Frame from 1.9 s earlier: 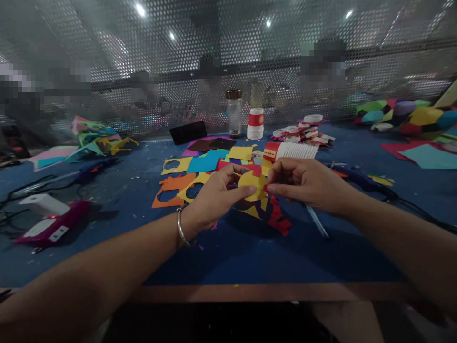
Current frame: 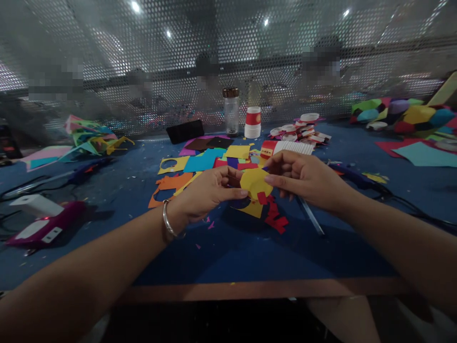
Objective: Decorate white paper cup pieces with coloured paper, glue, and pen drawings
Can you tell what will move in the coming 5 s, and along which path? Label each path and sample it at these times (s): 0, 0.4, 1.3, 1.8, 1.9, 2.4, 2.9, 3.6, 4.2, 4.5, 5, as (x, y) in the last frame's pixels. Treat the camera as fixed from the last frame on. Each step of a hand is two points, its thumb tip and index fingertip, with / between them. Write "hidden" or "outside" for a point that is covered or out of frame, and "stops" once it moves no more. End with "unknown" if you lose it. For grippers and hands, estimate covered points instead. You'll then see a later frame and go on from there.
white cup base with yellow paper circle and red tabs: (256, 184) (249, 176) (254, 182) (258, 190) (260, 191) (266, 201) (267, 204) (268, 207) stops
dark blue hot glue gun: (358, 176) (355, 173) (350, 169) (380, 158) (377, 161) (335, 168) (332, 170) (332, 171) (331, 173) (334, 172) (323, 174)
left hand: (251, 194)/(245, 180) (243, 181)/(238, 174) (248, 186)/(243, 176) (253, 191)/(247, 183) (254, 194)/(249, 185) (261, 202)/(255, 194) (261, 203)/(257, 195) (261, 205)/(257, 198) (264, 207)/(259, 200) (263, 209)/(260, 201) (265, 206)/(253, 195)
right hand: (257, 184)/(266, 173) (297, 163)/(308, 163) (333, 170)/(348, 168) (372, 163)/(395, 161) (371, 170)/(392, 165) (340, 186)/(350, 175) (343, 187)/(349, 179) (345, 188)/(352, 186) (340, 190)/(352, 187) (341, 191)/(352, 188) (333, 190)/(346, 189)

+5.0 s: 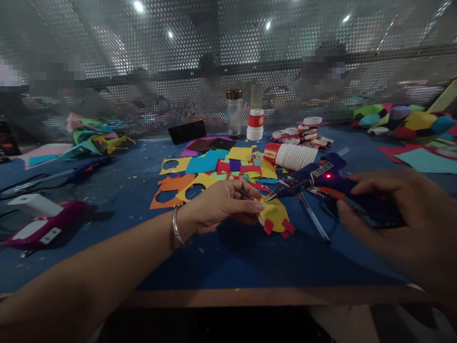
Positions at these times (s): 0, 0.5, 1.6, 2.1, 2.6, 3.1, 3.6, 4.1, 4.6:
white cup base with yellow paper circle and red tabs: (273, 214) (273, 216) (273, 207) (263, 194) (250, 179) (248, 178) (249, 180) (246, 176) (246, 176)
dark blue hot glue gun: (333, 180) (331, 181) (367, 171) (363, 166) (345, 183) stops
left hand: (271, 211)/(258, 198) (269, 213)/(259, 201) (263, 201)/(256, 191) (252, 192)/(246, 184) (239, 177)/(236, 170) (236, 176)/(233, 171) (238, 178)/(235, 172) (234, 174)/(232, 170) (236, 174)/(233, 170)
right hand: (341, 196)/(355, 196) (342, 198)/(353, 199) (369, 188)/(389, 179) (354, 172)/(372, 168) (293, 195)/(294, 194) (279, 213)/(271, 213) (280, 213)/(273, 215) (282, 221)/(278, 222) (282, 216)/(287, 218)

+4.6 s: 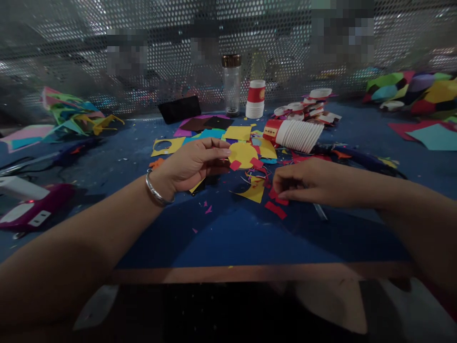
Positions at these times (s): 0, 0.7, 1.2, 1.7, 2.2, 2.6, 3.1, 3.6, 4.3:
white cup base with yellow paper circle and red tabs: (243, 155) (243, 155) (243, 155) (243, 157) (243, 157) (243, 157) (243, 157) (242, 190) (242, 190)
small red paper strip: (277, 195) (274, 187) (273, 188) (273, 187) (273, 183) (275, 178) (276, 173) (273, 174) (262, 172)
left hand: (231, 153)/(228, 149) (229, 153)/(228, 148) (229, 153)/(228, 149) (231, 154)/(228, 149) (233, 154)/(228, 149) (234, 154)/(229, 149) (234, 154)/(229, 149) (244, 181)/(243, 173) (263, 175)/(258, 175)
right hand: (280, 197)/(285, 199) (282, 183)/(279, 185) (281, 188)/(277, 192) (284, 189)/(280, 190) (275, 185)/(284, 190) (274, 182)/(290, 192) (276, 176)/(281, 189) (273, 178)/(278, 185) (267, 180)/(270, 190)

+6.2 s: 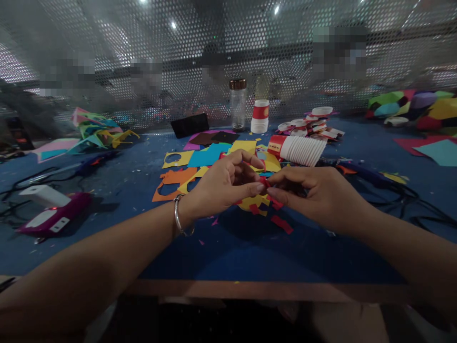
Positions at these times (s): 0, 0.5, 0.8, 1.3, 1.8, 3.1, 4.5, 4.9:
small red paper strip: (264, 182) (264, 181) (266, 181) (268, 187) (269, 188) (266, 179) (257, 189) hidden
left hand: (270, 190)/(260, 172) (265, 187)/(259, 175) (270, 188)/(257, 188) (264, 195)/(260, 199) (270, 193)/(262, 197) (264, 185)/(259, 189) (232, 178)/(239, 168) (234, 179)/(240, 162)
right hand: (267, 190)/(265, 194) (268, 186)/(270, 195) (267, 185)/(270, 194) (269, 192)/(271, 200) (270, 191)/(275, 202) (265, 177)/(268, 185) (260, 191)/(264, 197) (258, 189)/(264, 194)

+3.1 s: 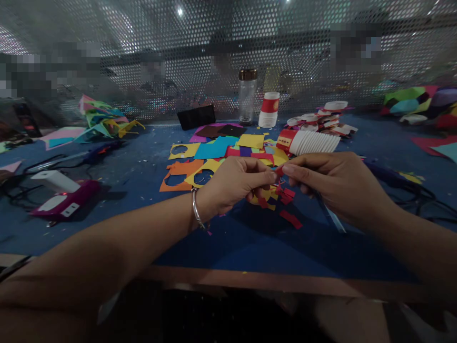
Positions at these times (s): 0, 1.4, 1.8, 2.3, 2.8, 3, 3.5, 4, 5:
small red paper strip: (278, 172) (266, 183) hidden hidden hidden hidden hidden hidden hidden
left hand: (275, 179)/(271, 182) (240, 171)/(248, 161) (243, 172)/(249, 155) (245, 167)/(247, 152) (262, 181)/(285, 131) (262, 174)/(275, 130) (270, 164)/(268, 164) (257, 178)/(257, 166) (256, 179)/(260, 166)
right hand: (279, 170)/(279, 179) (269, 185)/(273, 191) (267, 183)/(273, 188) (268, 181)/(269, 181) (268, 178)/(272, 176) (273, 173)/(272, 177) (274, 175)/(270, 177) (277, 171)/(274, 173) (277, 175)/(272, 178)

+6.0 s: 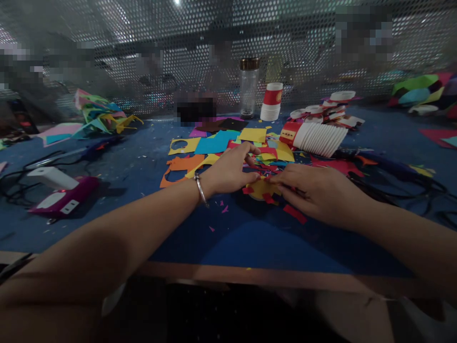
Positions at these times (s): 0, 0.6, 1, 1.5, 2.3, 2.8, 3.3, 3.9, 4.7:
white cup base with yellow paper circle and red tabs: (261, 189) (261, 189) (260, 185) (262, 167) (268, 165) (253, 178) (258, 196) stops
left hand: (258, 177)/(259, 158) (260, 211)/(263, 154) (258, 197)/(261, 157) (268, 157)/(263, 169) (270, 173)/(263, 175) (254, 178)/(251, 184) (255, 189)/(265, 191) (259, 174)/(263, 161) (259, 169)/(263, 158)
right hand: (277, 189)/(268, 188) (290, 172)/(284, 175) (289, 173)/(283, 175) (286, 169)/(282, 166) (287, 158)/(292, 170) (294, 160)/(303, 172) (291, 185)/(296, 188) stops

